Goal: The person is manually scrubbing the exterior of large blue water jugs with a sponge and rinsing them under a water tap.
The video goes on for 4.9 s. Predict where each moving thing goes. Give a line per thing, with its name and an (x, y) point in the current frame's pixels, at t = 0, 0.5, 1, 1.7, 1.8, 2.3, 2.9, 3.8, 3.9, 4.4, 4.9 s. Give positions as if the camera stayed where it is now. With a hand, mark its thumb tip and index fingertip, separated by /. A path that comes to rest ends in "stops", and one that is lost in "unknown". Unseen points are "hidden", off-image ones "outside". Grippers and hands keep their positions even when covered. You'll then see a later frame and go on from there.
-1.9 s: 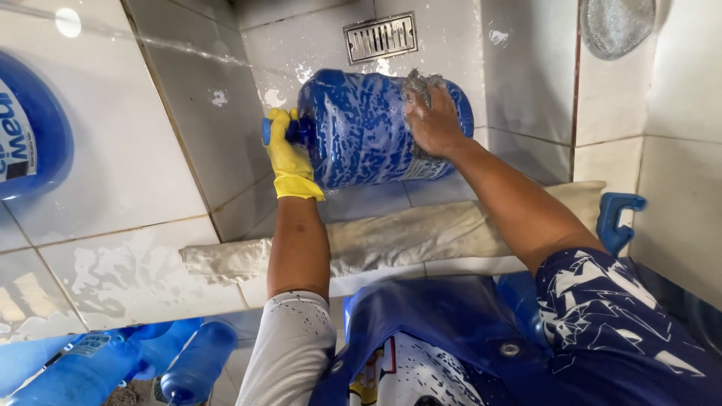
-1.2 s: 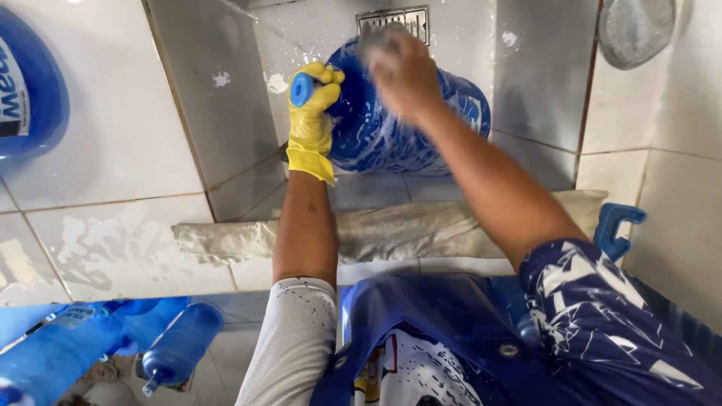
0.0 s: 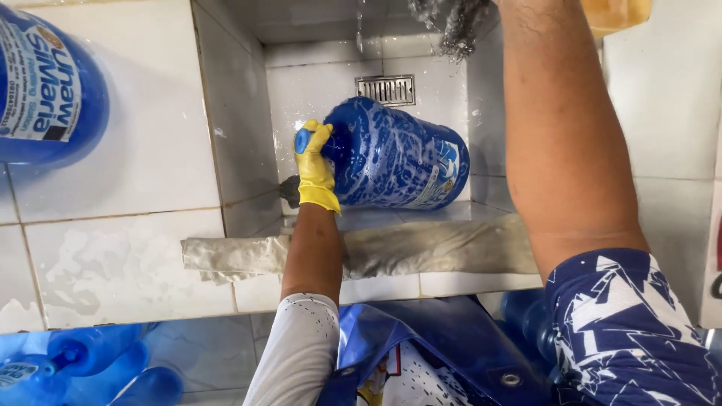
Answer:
large blue water jug: (389, 156) (388, 160) (389, 160) (392, 147) (399, 156) (395, 161) (401, 149) (398, 145) (395, 151) (401, 152) (412, 148)
gray scouring pad: hidden hidden (451, 56) (415, 137) (434, 133) (411, 127) (383, 97) (408, 128) (444, 131) (420, 142) (391, 116)
blue jug cap: (302, 141) (302, 143) (298, 147) (301, 139) (309, 144) (299, 149) (317, 128) (306, 133) (302, 139) (317, 138) (322, 123)
left hand: (332, 127)/(317, 124) (330, 128)/(316, 124) (325, 133)/(314, 129) (323, 132)/(318, 139) (332, 133)/(323, 141) (313, 135)/(310, 147) (346, 119)/(336, 113) (326, 122)/(317, 125) (324, 127)/(315, 126) (347, 128)/(338, 126) (356, 119)/(341, 112)

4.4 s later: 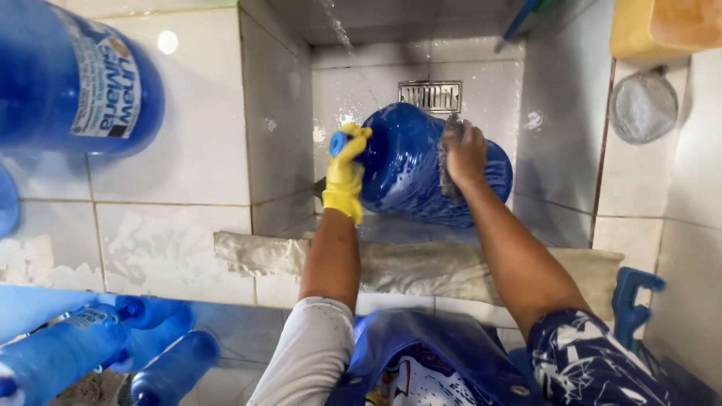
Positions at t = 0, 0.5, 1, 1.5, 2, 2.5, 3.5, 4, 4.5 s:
large blue water jug: (423, 164) (438, 160) (425, 156) (412, 158) (417, 166) (438, 155) (410, 162) (415, 159) (426, 159)
gray scouring pad: (451, 152) (418, 125) (444, 121) (491, 169) (491, 167) (410, 101) (477, 140) (421, 122) (405, 109)
blue jug cap: (338, 143) (348, 128) (331, 139) (321, 142) (319, 148) (343, 127) (313, 148) (317, 141) (337, 130)
left hand: (369, 136)/(361, 133) (382, 126)/(368, 118) (354, 132)/(347, 132) (344, 134)/(337, 138) (336, 142)/(329, 143) (368, 124)/(363, 121) (330, 138)/(330, 141) (335, 134)/(327, 135) (364, 133)/(357, 124)
right hand: (444, 139)/(448, 136) (398, 149)/(408, 132) (436, 119)/(445, 121) (472, 169)/(488, 153) (491, 154)/(491, 157) (390, 120)/(390, 108) (473, 141)/(472, 128) (407, 143)/(404, 128) (404, 129)/(394, 123)

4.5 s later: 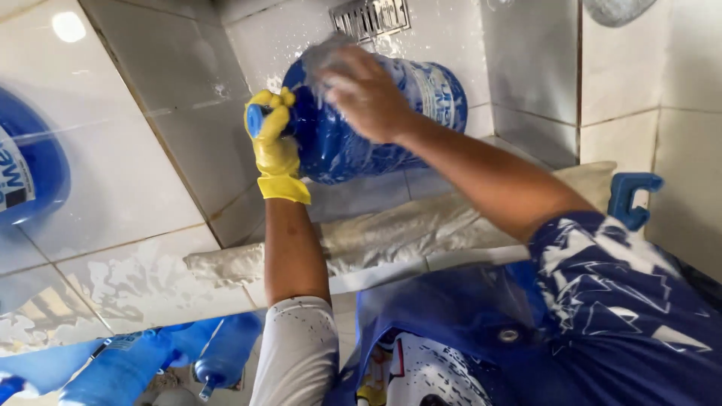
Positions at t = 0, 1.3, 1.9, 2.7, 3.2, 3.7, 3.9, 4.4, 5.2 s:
large blue water jug: (370, 118) (358, 104) (306, 79) (296, 83) (341, 128) (394, 116) (398, 114) (404, 118) (406, 112)
gray scouring pad: (327, 62) hidden (622, 110) stops
blue jug cap: (254, 120) (251, 160) (136, 189) (137, 201) (259, 207) (403, 159) (413, 162) (416, 176) (332, 145)
blue cap opener tool: (630, 198) (630, 198) (630, 198) hidden hidden (626, 198) (632, 198) (428, 143) (622, 207)
left hand: (286, 112)/(274, 103) (284, 139)/(255, 134) (120, 179)/(133, 154) (177, 201)/(130, 177) (310, 216)/(271, 186) (436, 172)/(417, 137) (429, 175)/(423, 130) (386, 169)/(436, 141) (276, 133)/(346, 126)

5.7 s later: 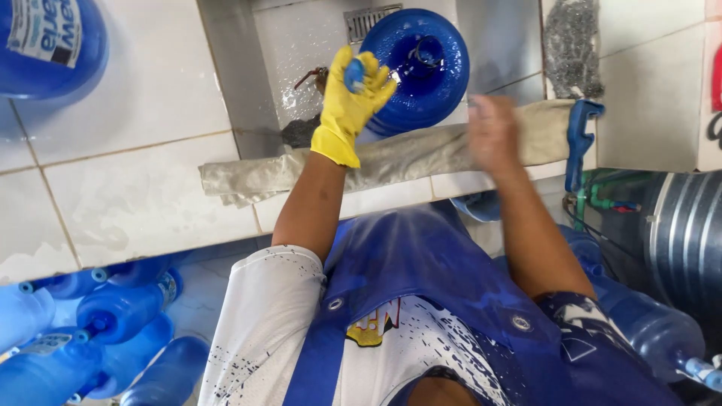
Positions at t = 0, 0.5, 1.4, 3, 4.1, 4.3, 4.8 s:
blue jug cap: (354, 74) (348, 111) (351, 117) (379, 37) hidden hidden hidden
red scrub brush: (716, 79) (716, 79) (716, 79) hidden (344, 5) outside (343, 31)
left hand: (349, 49)/(364, 57) (340, 91)/(361, 87) (367, 113)/(364, 99) (361, 10)/(384, 8) outside outside (314, 7)/(333, 10)
right hand: (474, 111)/(477, 97) (347, 112)/(352, 108) (347, 122)/(341, 103) outside unknown

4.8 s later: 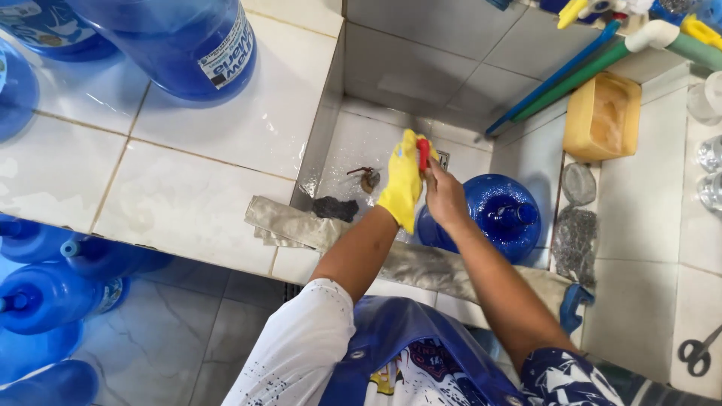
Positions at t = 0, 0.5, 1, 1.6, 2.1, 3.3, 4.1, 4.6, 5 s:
red scrub brush: (425, 155) (415, 181) (428, 168) (434, 169) (442, 164) (423, 179) (405, 173) (452, 139) (443, 155)
left hand: (410, 131)/(419, 138) (397, 154)/(409, 156) (411, 157)/(406, 149) (406, 153)/(412, 156) (410, 151)/(421, 153) (393, 150)/(426, 172) (391, 142)/(412, 149) (421, 152)/(419, 142) (413, 135)/(431, 133)
right hand: (431, 167)/(432, 153) (417, 191)/(414, 180) (420, 182)/(415, 171) (421, 186)/(416, 171) (429, 185)/(425, 167) (427, 201)/(422, 181) (408, 195)/(405, 177) (441, 172)/(439, 155) (440, 181)/(436, 158)

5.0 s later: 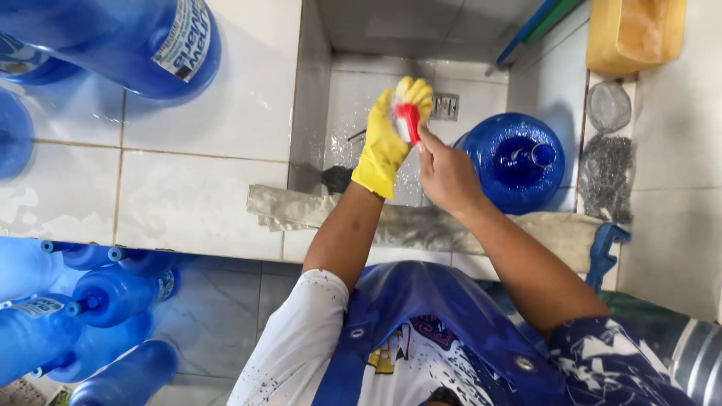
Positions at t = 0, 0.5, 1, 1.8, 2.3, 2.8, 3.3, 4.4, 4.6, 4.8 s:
blue jug cap: (398, 113) (388, 119) hidden hidden hidden (435, 151) (382, 158) (397, 42) (399, 36) (402, 34)
red scrub brush: (408, 123) (420, 123) (406, 123) (398, 130) (379, 141) (525, 117) outside outside stops
left hand: (399, 91)/(419, 85) (368, 88)/(408, 85) (391, 103)/(407, 84) (392, 107)/(420, 118) (372, 109)/(399, 112) (433, 113)/(458, 132) (381, 129)/(400, 134) (381, 25)/(386, 19) (377, 4)/(394, 13) outside/(381, 11)
right hand: (427, 144)/(420, 118) (436, 148)/(433, 123) (416, 143)/(411, 125) (396, 156)/(399, 136) (388, 160)/(390, 145) (539, 141)/(539, 150) outside outside (406, 53)/(405, 40) (399, 46)/(395, 42)

